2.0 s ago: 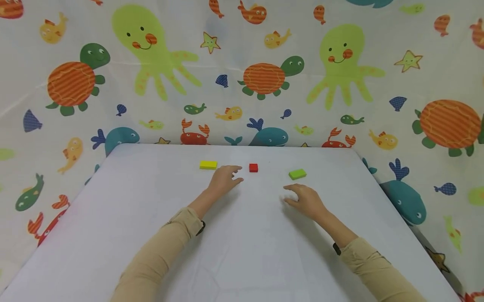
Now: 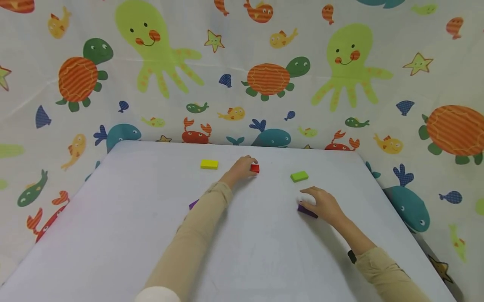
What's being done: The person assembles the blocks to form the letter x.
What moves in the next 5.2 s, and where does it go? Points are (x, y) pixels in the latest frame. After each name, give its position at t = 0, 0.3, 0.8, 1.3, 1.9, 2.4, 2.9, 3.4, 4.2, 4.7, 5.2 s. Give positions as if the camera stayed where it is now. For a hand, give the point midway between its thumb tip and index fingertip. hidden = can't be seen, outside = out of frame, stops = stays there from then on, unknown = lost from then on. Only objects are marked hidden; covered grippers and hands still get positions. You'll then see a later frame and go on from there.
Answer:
small red cube: (255, 169) (255, 168) (253, 168) (251, 166) (252, 171) (253, 180) (252, 188) (254, 194) stops
left hand: (253, 169) (253, 169) (251, 168) (248, 167) (250, 172) (250, 181) (250, 190) (251, 194) (249, 198) stops
right hand: (298, 198) (297, 199) (297, 201) (297, 204) (298, 207) (299, 207) (300, 207) (298, 206) (298, 210) stops

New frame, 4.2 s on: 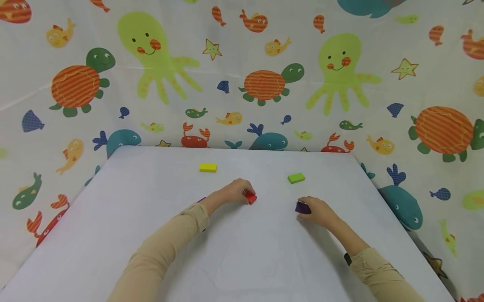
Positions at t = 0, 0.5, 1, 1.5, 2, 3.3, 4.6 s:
dark purple rectangular block: (303, 208) (303, 207) (302, 206) (296, 203) (289, 201) (272, 204) (261, 204)
right hand: (295, 210) (299, 210) (298, 209) (293, 207) (285, 204) (268, 208) (257, 207)

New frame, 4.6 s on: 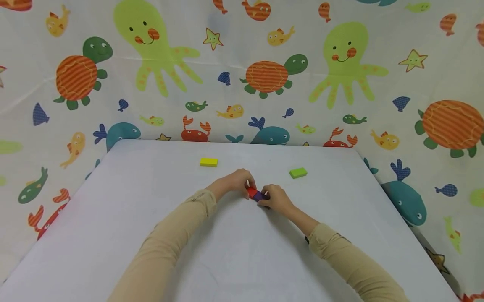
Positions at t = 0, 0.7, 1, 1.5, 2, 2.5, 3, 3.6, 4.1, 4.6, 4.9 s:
dark purple rectangular block: (260, 197) (260, 198) (260, 197) (261, 197) (261, 197) (260, 197) (260, 196) (261, 198) (261, 216) stops
left hand: (249, 194) (249, 195) (249, 195) (249, 195) (250, 195) (249, 194) (252, 192) (245, 185) (238, 190) (217, 198) (208, 200)
right hand: (255, 201) (255, 201) (255, 201) (255, 201) (256, 201) (255, 200) (254, 198) (257, 194) (260, 203) (257, 212) (257, 211)

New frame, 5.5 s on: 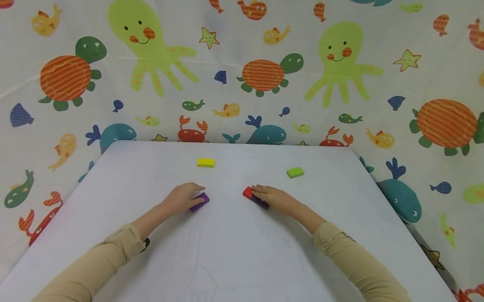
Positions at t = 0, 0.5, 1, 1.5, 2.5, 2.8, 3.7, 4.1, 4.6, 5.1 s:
bright purple rectangular block: (200, 202) (200, 201) (200, 200) (200, 200) (201, 200) (202, 199) (205, 201) (207, 201) (218, 204) (229, 205)
left hand: (199, 195) (199, 198) (198, 199) (197, 201) (196, 204) (196, 205) (199, 205) (201, 205) (213, 209) (225, 210)

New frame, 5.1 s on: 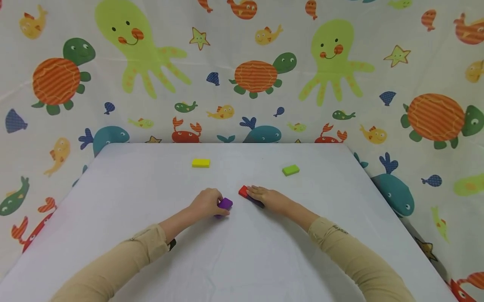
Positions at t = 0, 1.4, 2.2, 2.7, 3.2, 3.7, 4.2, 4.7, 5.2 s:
bright purple rectangular block: (225, 205) (237, 199) (240, 198) stops
left hand: (221, 210) (232, 205) (235, 205) (236, 206) (235, 205) (235, 205) (235, 206) (237, 203) (241, 199)

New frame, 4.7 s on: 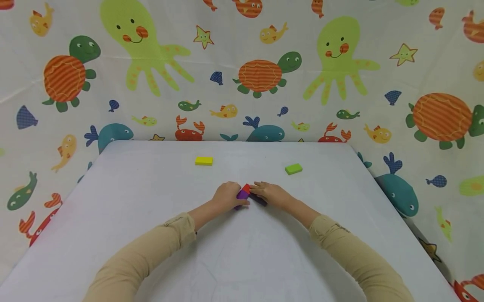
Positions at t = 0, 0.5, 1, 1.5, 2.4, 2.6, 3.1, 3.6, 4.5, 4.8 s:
left hand: (240, 202) (243, 197) (250, 200) (250, 202) stops
right hand: (250, 194) (256, 188) (260, 182) (264, 178) (283, 168) (285, 169) (289, 168) (291, 169) stops

